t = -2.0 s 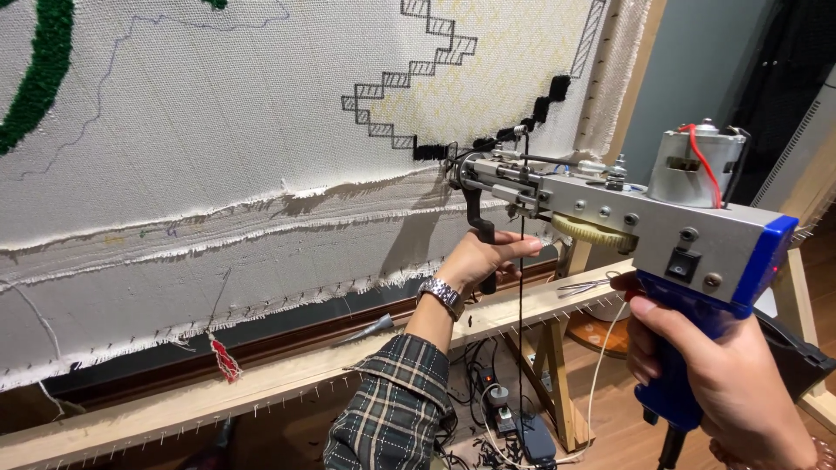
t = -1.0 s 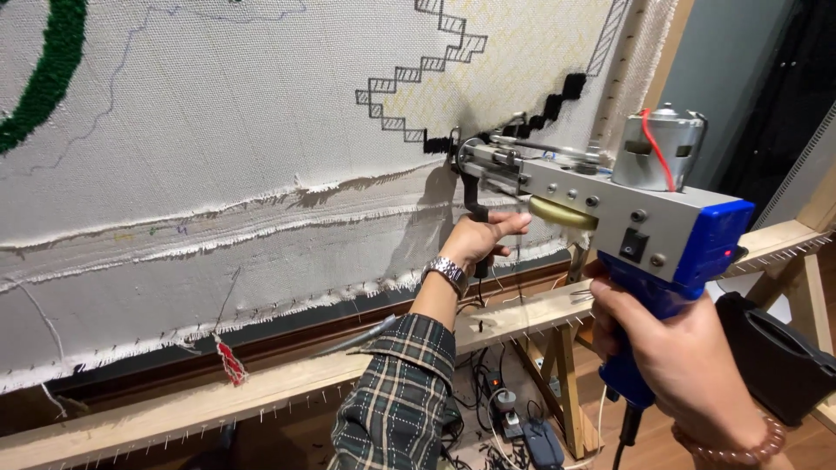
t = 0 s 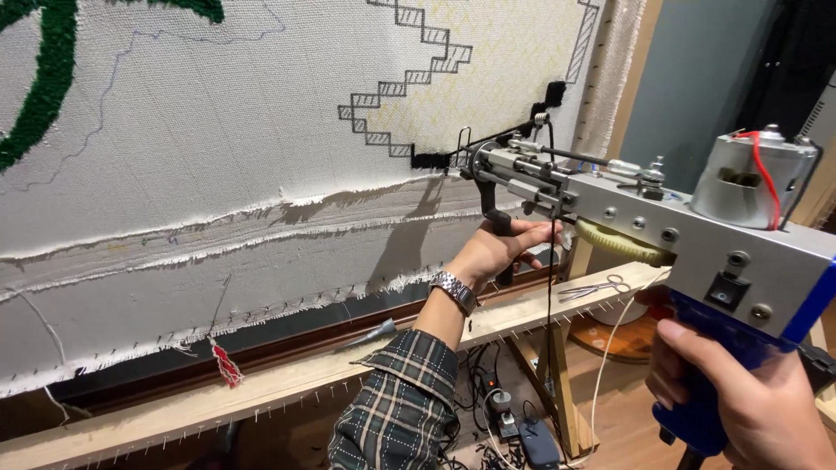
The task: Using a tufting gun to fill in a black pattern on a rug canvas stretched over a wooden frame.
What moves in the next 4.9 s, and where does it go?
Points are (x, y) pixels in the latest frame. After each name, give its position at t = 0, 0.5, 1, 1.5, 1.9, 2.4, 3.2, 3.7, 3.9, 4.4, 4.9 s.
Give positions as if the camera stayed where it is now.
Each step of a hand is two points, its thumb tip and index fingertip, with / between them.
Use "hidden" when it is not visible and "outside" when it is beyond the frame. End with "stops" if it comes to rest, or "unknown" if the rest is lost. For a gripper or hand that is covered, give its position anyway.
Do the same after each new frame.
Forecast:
blue and silver tufting gun: (692, 251) (705, 253) (738, 256) (682, 251) (662, 238) (599, 221) (605, 211) (671, 239) (694, 241) (719, 252) (716, 263)
left hand: (550, 232)/(560, 230) (544, 252)/(565, 236) (561, 264)/(565, 258) (551, 261)/(556, 257) (543, 250)/(546, 243) (517, 221)/(519, 220) (517, 205)/(518, 204) (550, 239)/(560, 225) (565, 229)/(541, 231) (552, 251)/(567, 227) (559, 269)/(559, 249)
right hand: (659, 320)/(673, 333) (679, 322)/(683, 331) (707, 326)/(687, 336) (663, 320)/(649, 323) (644, 307)/(632, 310) (586, 289)/(587, 300) (580, 275)/(573, 276) (648, 309)/(636, 304) (666, 311)/(641, 298) (689, 322)/(706, 345) (692, 331)/(712, 360)

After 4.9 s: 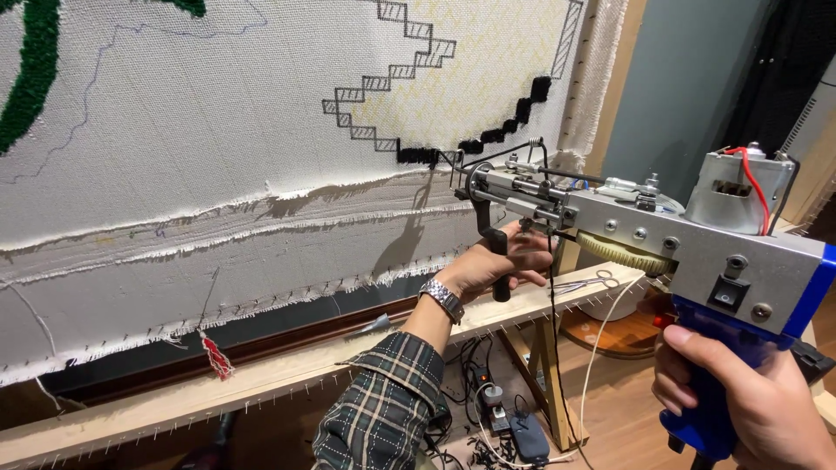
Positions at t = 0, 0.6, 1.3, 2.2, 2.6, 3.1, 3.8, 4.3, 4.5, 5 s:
blue and silver tufting gun: (692, 257) (720, 275) (728, 282) (706, 274) (675, 255) (664, 250) (636, 242) (619, 239) (605, 238) (594, 256)
left hand: (543, 264)/(544, 243) (530, 285)/(522, 266) (439, 171)/(439, 169) (466, 221)/(453, 224) (540, 258)/(539, 240) (539, 244)/(535, 244) (530, 247)/(523, 250) (528, 238)/(522, 241) (517, 230)/(511, 237) (482, 239)/(468, 250)
right hand: (666, 324)/(685, 352) (700, 341)/(706, 361) (707, 354)/(689, 352) (685, 344)/(688, 353) (650, 323)/(656, 325) (638, 315)/(629, 322) (609, 308)/(611, 315) (587, 300)/(582, 299) (576, 293)/(576, 294) (571, 311)/(563, 299)

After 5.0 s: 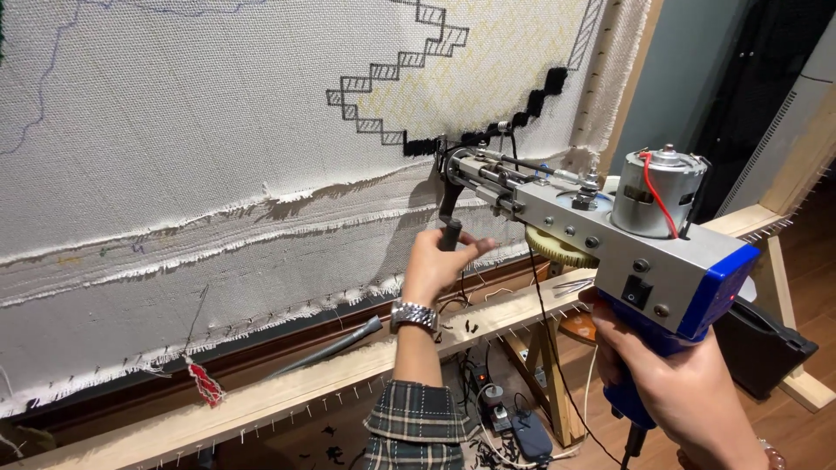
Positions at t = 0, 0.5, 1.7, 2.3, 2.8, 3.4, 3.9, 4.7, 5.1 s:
blue and silver tufting gun: (617, 257) (652, 277) (655, 270) (675, 279) (649, 262) (604, 243) (594, 244) (598, 248) (667, 269)
left hand: (492, 241)/(475, 252) (464, 233)/(454, 260) (465, 229)/(450, 257) (468, 233)/(454, 256) (461, 228)/(450, 244) (425, 224)/(407, 213) (412, 210)/(389, 192) (412, 206)/(391, 189) (455, 246)/(447, 235)
right hand: (602, 318)/(589, 304) (620, 335)/(619, 339) (625, 331)/(618, 326) (641, 339)/(640, 343) (620, 328)/(616, 321) (582, 306)/(582, 307) (571, 305)/(568, 310) (571, 307)/(566, 303) (632, 334)/(637, 337)

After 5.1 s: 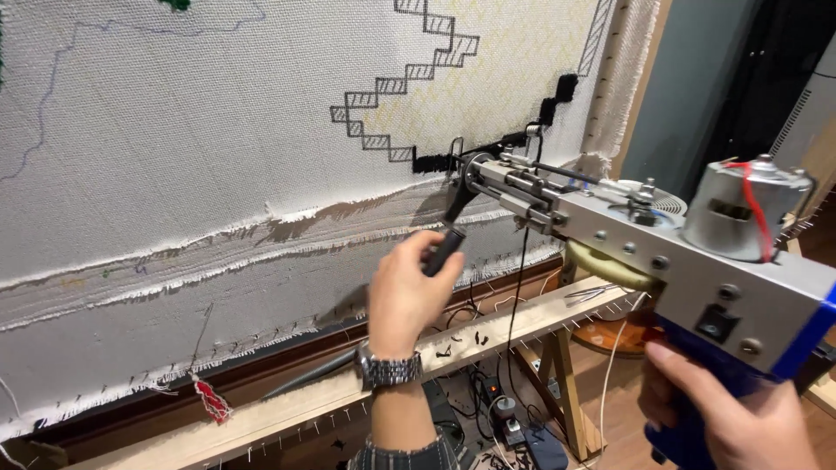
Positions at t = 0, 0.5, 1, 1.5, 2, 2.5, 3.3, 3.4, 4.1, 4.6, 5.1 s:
blue and silver tufting gun: (686, 281) (718, 312) (733, 300) (710, 288) (690, 275) (627, 263) (608, 255) (607, 251) (714, 294) (765, 312) (792, 302)
left hand: (463, 258)/(453, 247) (562, 260)/(558, 255) (564, 269)/(550, 271) (548, 275)/(539, 277) (544, 264)/(535, 264) (454, 257)/(457, 264) (436, 232)/(417, 225) (436, 229)/(419, 222) (539, 268)/(535, 239) (578, 275)/(583, 273) (468, 187)/(447, 167)
right hand: (651, 349)/(656, 352) (697, 377)/(682, 366) (709, 369)/(687, 359) (686, 354)/(695, 359) (668, 344)/(674, 345) (608, 328)/(606, 327) (587, 318)/(583, 315) (587, 313)/(579, 308) (686, 360)/(659, 334) (732, 374)/(699, 345) (775, 369)/(725, 343)

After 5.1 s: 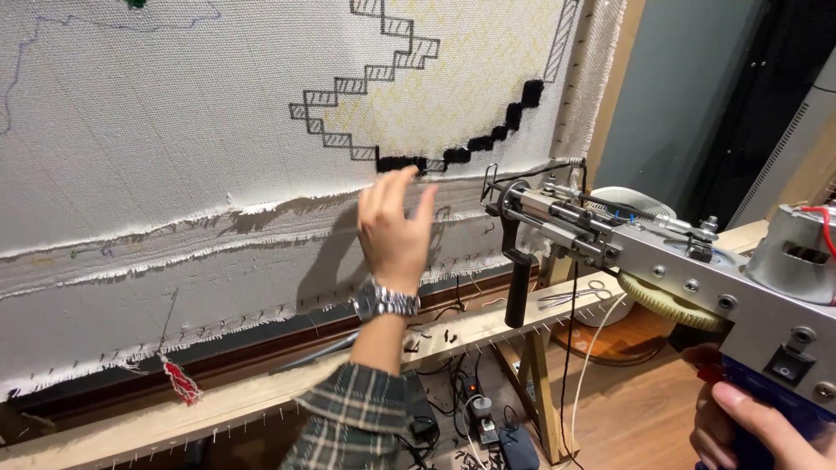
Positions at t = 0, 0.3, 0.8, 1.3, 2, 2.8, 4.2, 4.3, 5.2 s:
blue and silver tufting gun: (745, 317) (749, 321) (711, 315) (665, 292) (662, 284) (638, 259) (618, 245) (619, 243) (629, 251)
left hand: (436, 187)/(417, 168) (423, 176)/(421, 168) (443, 235)/(437, 226) (526, 276)/(527, 263) (528, 276)/(524, 264) (519, 262)/(522, 245) (515, 235)/(511, 234) stops
right hand: (722, 383)/(679, 354) (726, 386)/(683, 360) (694, 384)/(654, 363) (647, 361)/(650, 353) (644, 353)/(635, 342) (621, 324)/(601, 310) (596, 312)/(581, 307) (596, 311)/(582, 306) (601, 317)/(587, 319)

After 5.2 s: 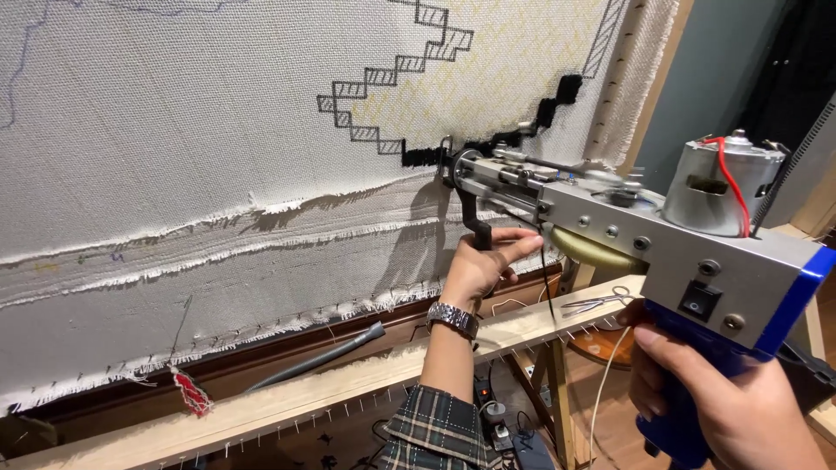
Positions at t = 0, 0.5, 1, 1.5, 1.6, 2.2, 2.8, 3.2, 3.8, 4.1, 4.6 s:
blue and silver tufting gun: (667, 257) (685, 270) (757, 301) (763, 315) (765, 319) (786, 319) (744, 293) (739, 286) (679, 259) (645, 259) (624, 264)
left hand: (539, 241)/(538, 237) (540, 251)/(540, 241) (571, 265)/(572, 261) (586, 283)/(595, 274) (587, 287)/(592, 283) (594, 294)/(600, 291) (574, 294)/(574, 284) (575, 290)/(575, 278) (546, 259)/(542, 252) (485, 260)/(498, 267) (469, 250)/(480, 257)
right hand: (641, 328)/(624, 329) (652, 335)/(627, 333) (723, 376)/(678, 340) (733, 385)/(692, 356) (734, 389)/(694, 361) (752, 394)/(707, 359) (723, 369)/(674, 341) (724, 364)/(672, 332) (662, 339)/(656, 334) (628, 332)/(618, 314) (602, 333)/(597, 324)

